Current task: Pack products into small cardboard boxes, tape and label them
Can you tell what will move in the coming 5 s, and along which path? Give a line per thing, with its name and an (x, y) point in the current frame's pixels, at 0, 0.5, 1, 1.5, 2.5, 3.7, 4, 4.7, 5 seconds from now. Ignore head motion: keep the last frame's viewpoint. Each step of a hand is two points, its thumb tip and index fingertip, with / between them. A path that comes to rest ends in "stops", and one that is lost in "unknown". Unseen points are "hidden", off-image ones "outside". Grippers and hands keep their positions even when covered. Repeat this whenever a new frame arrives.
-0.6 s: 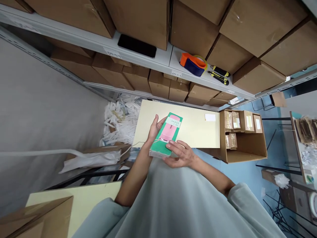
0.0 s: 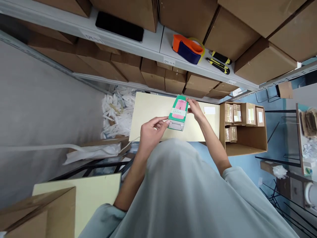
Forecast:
green and pink product box: (178, 112) (161, 122) (147, 110) (140, 106) stops
left hand: (169, 121)/(168, 118) (156, 113)/(155, 111) (137, 120)/(139, 120) (136, 117)/(137, 116) (130, 219)/(134, 216) outside outside outside outside
right hand: (184, 95)/(186, 102) (165, 118)/(167, 129) (149, 100)/(154, 101) (140, 100)/(146, 96) (122, 194)/(124, 188) unknown

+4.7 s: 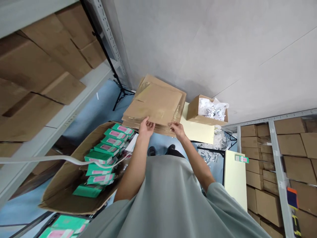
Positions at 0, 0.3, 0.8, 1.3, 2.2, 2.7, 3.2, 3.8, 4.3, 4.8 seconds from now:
small brown cardboard box: (156, 102) (175, 97) (226, 134) (239, 176) (246, 190) (246, 189) (243, 188) (241, 186) (241, 185) (236, 184)
left hand: (151, 115)/(149, 117) (163, 119)/(161, 118) (214, 134)/(212, 132) (242, 164)/(241, 162) (253, 176)/(249, 174) (254, 180)/(254, 179) (256, 190)/(252, 188) (251, 184)/(249, 181) (251, 183)/(251, 179) (248, 182)/(246, 177)
right hand: (168, 123)/(171, 123) (182, 136)/(184, 137) (263, 174)/(259, 171) (256, 207)/(254, 206) (265, 217)/(256, 212) (265, 214)/(261, 212) (258, 203)/(254, 201) (259, 204)/(255, 202) (256, 200)/(250, 199) (251, 195)/(248, 199)

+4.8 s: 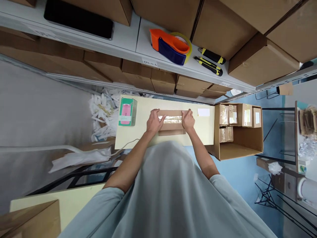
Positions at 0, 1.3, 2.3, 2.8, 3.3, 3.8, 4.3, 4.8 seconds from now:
small brown cardboard box: (171, 122) (172, 122) (168, 126) (166, 126) (166, 127) (164, 127) (158, 124) (158, 124)
orange and blue tape dispenser: (171, 46) (171, 46) (171, 46) (171, 46) (171, 46) (171, 46) (166, 43) (159, 83)
left hand: (165, 115)/(160, 110) (163, 113)/(159, 109) (159, 115)/(156, 108) (162, 119)/(155, 111) (160, 118)/(154, 110) (159, 112)/(155, 104) (161, 67)/(162, 54) (153, 114)/(152, 106)
right hand: (182, 111)/(188, 109) (182, 111)/(185, 110) (181, 115)/(184, 113) (177, 117)/(183, 115) (179, 116)/(182, 114) (179, 113)/(180, 110) (170, 54)/(175, 46) (155, 91)/(160, 86)

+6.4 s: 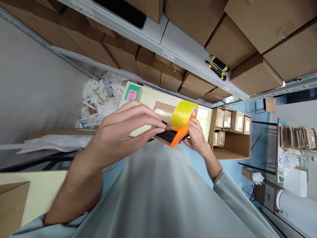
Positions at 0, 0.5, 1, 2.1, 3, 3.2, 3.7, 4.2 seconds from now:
orange and blue tape dispenser: (178, 124) (178, 134) (178, 134) (173, 115) (171, 115) (172, 117) (184, 120) (208, 129)
left hand: (164, 128)/(165, 131) (155, 149)/(171, 149) (154, 149)/(167, 145) (147, 112)/(146, 114) (155, 112)/(155, 112) (156, 112)/(157, 111) (158, 114)/(159, 113) (157, 114)/(156, 113)
right hand: (177, 133)/(177, 131) (175, 141)/(178, 138) (178, 144)/(179, 140) (171, 118)/(178, 121) (168, 119)/(177, 120) (170, 120)/(177, 120) (179, 125)/(185, 125) (207, 133)/(210, 133)

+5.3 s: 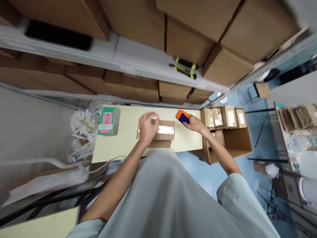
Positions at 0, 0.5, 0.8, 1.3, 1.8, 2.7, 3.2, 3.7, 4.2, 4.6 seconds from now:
small brown cardboard box: (161, 132) (161, 132) (161, 132) (161, 132) (158, 134) (154, 126) (153, 128) (152, 130) stops
orange and blue tape dispenser: (183, 118) (130, 49) (124, 44) (143, 52) stops
left hand: (157, 119)/(158, 116) (137, 68)/(144, 69) (115, 85)/(122, 85) (133, 128)/(130, 124) (147, 130)/(143, 130) unknown
right hand: (184, 123)/(187, 121) (143, 67)/(141, 62) (133, 57)/(132, 52) (170, 117)/(175, 110) (169, 129)/(175, 127) (164, 140)/(169, 137) (168, 123)/(170, 125) (168, 133)/(171, 132) (161, 123)/(160, 117) (163, 128)/(159, 117)

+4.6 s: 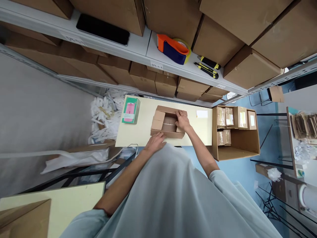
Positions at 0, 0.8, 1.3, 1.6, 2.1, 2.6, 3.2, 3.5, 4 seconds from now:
small brown cardboard box: (168, 123) (170, 125) (165, 137) (149, 150) outside outside outside stops
left hand: (164, 140)/(167, 140) (155, 126)/(148, 121) (146, 140)/(136, 135) (129, 160)/(116, 156) outside outside outside outside outside
right hand: (178, 122)/(175, 111) (184, 131)/(186, 127) (180, 135)/(182, 130) (167, 143)/(170, 136) (95, 202)/(95, 189) outside outside outside outside

